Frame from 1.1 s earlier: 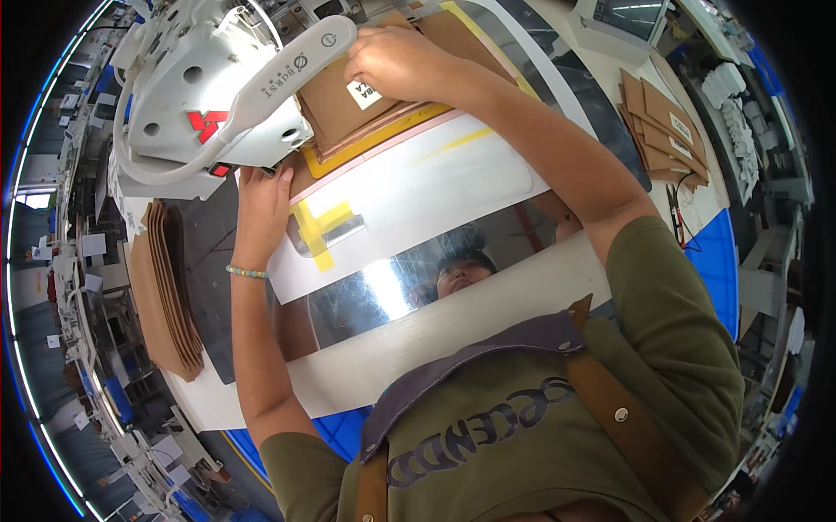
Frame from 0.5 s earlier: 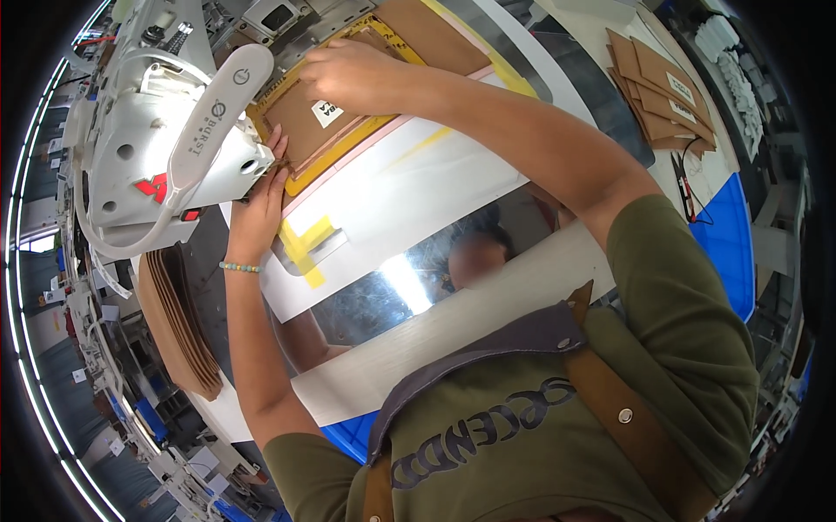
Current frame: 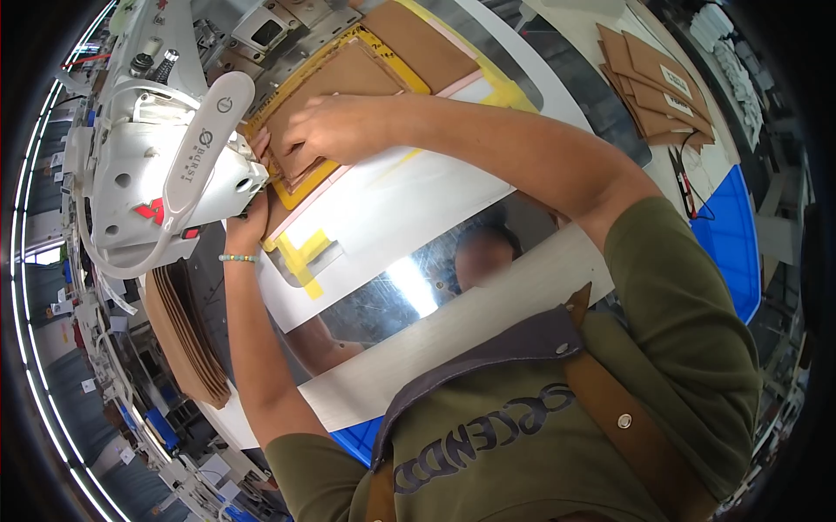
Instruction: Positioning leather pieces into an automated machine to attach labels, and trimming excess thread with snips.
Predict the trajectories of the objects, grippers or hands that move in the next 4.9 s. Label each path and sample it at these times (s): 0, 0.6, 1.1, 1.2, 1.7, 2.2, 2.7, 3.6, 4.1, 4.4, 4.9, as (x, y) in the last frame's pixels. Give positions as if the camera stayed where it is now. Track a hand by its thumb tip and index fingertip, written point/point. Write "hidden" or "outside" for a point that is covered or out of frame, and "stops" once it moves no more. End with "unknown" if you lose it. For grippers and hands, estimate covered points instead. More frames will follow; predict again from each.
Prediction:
brown leather piece with white label: (332, 114) (338, 108) (337, 97) (336, 95) (340, 102) (354, 133) (363, 153) (373, 154) (371, 156) (368, 157) (339, 178)
left hand: (262, 170)/(266, 146) (267, 183)/(260, 163) (279, 173)/(262, 149) (278, 173)/(260, 150) (281, 169)/(262, 146) (256, 181)/(253, 166) (272, 237)/(275, 223) (342, 210)/(336, 173) (347, 204)/(338, 172) (350, 200)/(340, 170) (353, 194)/(338, 167)
right hand: (320, 154)/(298, 176) (327, 144)/(301, 172) (326, 140)/(301, 163) (330, 139)/(303, 160) (325, 147)/(306, 170) (323, 143)/(300, 152) (333, 165)/(314, 171) (441, 107)/(411, 94) (440, 102)/(408, 94) (434, 105)/(406, 95) (401, 127)/(384, 121)

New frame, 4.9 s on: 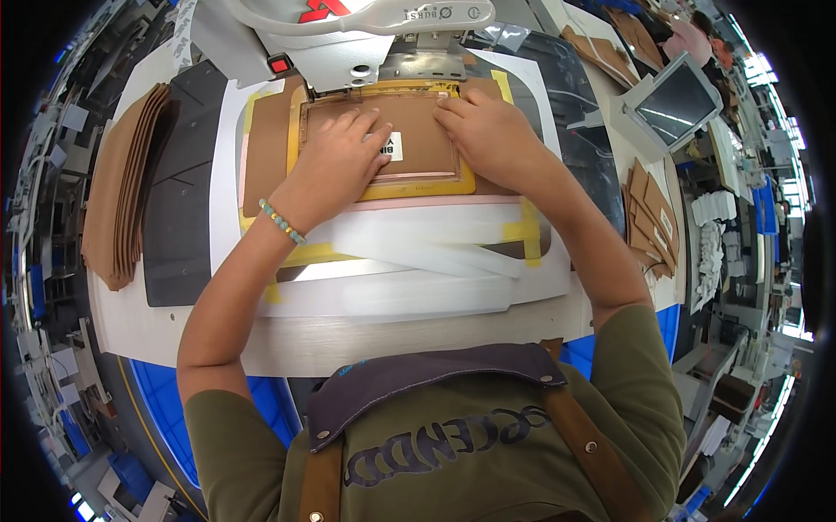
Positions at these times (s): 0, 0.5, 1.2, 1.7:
brown leather piece with white label: (380, 137) (342, 142) (298, 149) (294, 147)
left hand: (383, 157)/(388, 127) (371, 151)/(384, 126) (333, 146)/(348, 122) (301, 190)/(323, 161)
right hand: (457, 133)/(447, 120) (419, 134)/(411, 123) (417, 138)/(389, 121) (385, 143)/(349, 131)

